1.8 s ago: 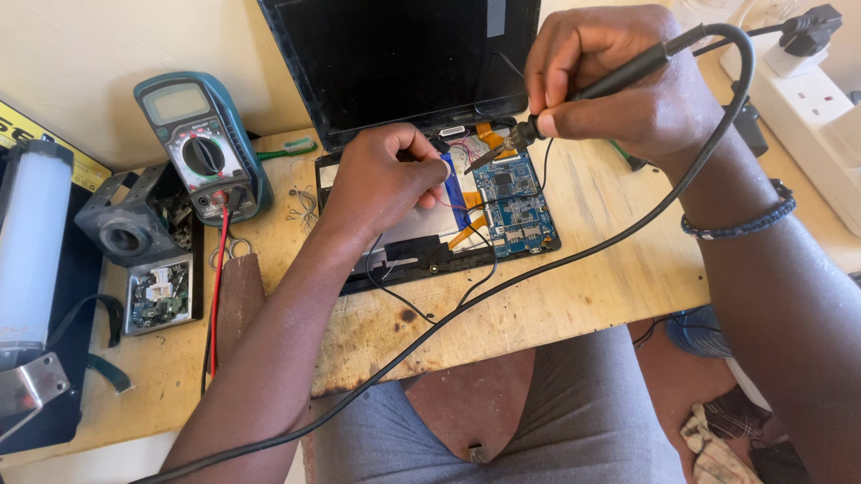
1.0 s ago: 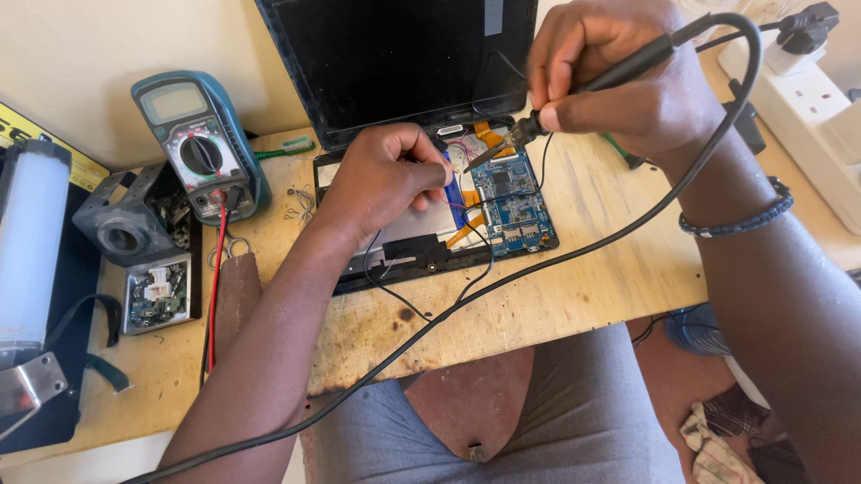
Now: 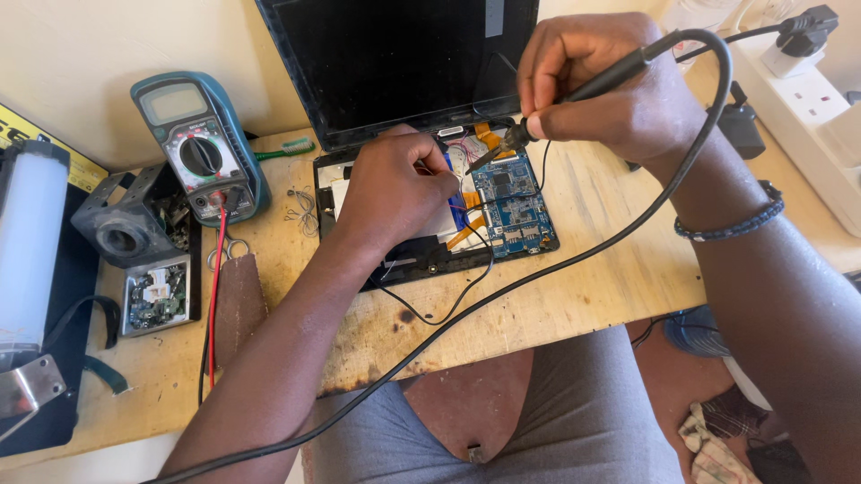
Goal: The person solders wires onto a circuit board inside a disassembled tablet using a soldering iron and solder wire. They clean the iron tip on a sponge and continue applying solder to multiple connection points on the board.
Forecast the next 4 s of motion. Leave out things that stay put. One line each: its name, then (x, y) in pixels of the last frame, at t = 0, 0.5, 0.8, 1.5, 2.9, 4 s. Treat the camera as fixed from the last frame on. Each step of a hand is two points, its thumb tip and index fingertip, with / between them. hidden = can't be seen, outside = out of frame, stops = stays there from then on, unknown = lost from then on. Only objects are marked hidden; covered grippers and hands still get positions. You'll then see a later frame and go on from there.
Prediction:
black soldering iron: (579, 95) (568, 100) (567, 100) (561, 100) (578, 87) (582, 85)
left hand: (449, 181)/(439, 181) (451, 184)/(441, 184) (451, 186)/(443, 183) (451, 184)/(443, 184) (443, 158)/(449, 159) (462, 181)/(454, 180)
right hand: (533, 123)/(556, 107) (519, 130)/(540, 119) (517, 130)/(539, 117) (514, 132)/(536, 120) (539, 119)/(556, 105) (538, 118)/(559, 108)

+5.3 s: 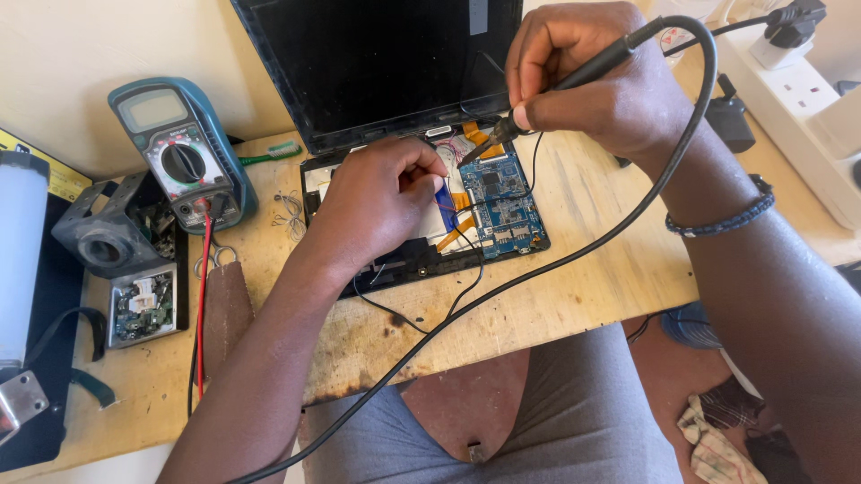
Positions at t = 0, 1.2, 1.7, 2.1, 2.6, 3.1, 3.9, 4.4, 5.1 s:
black soldering iron: (569, 85) (554, 89) (546, 94) (544, 95) (542, 97) (557, 85) (561, 84) (554, 93) (549, 97)
right hand: (526, 116)/(540, 100) (512, 121)/(526, 104) (501, 124)/(515, 110) (500, 125)/(513, 111) (495, 128)/(514, 114) (511, 119)/(530, 105) (512, 119)/(534, 103) (509, 123)/(527, 110) (503, 127)/(522, 116)

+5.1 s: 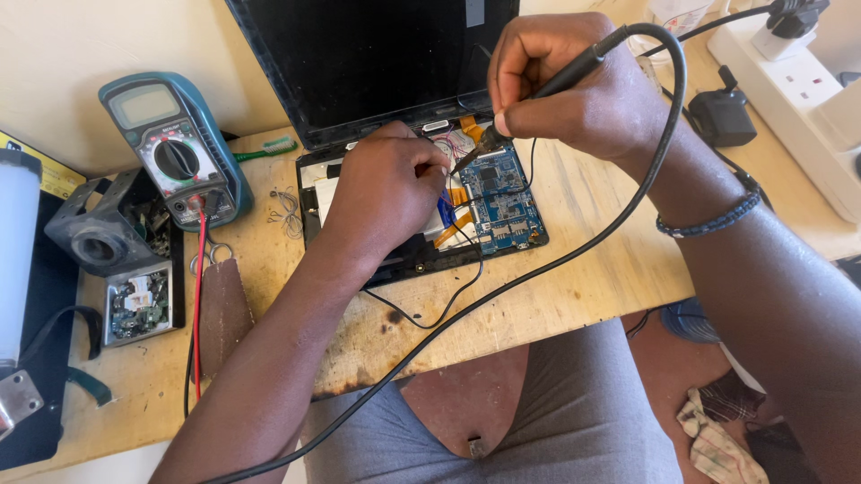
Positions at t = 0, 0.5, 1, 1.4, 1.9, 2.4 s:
black soldering iron: (548, 89) (547, 89) (555, 81) (561, 77) (567, 75) (571, 70)
right hand: (500, 120)/(519, 108) (501, 119)/(523, 107) (511, 118)/(526, 101) (516, 113)/(533, 99) (518, 107)/(539, 99) (524, 104)/(542, 94)

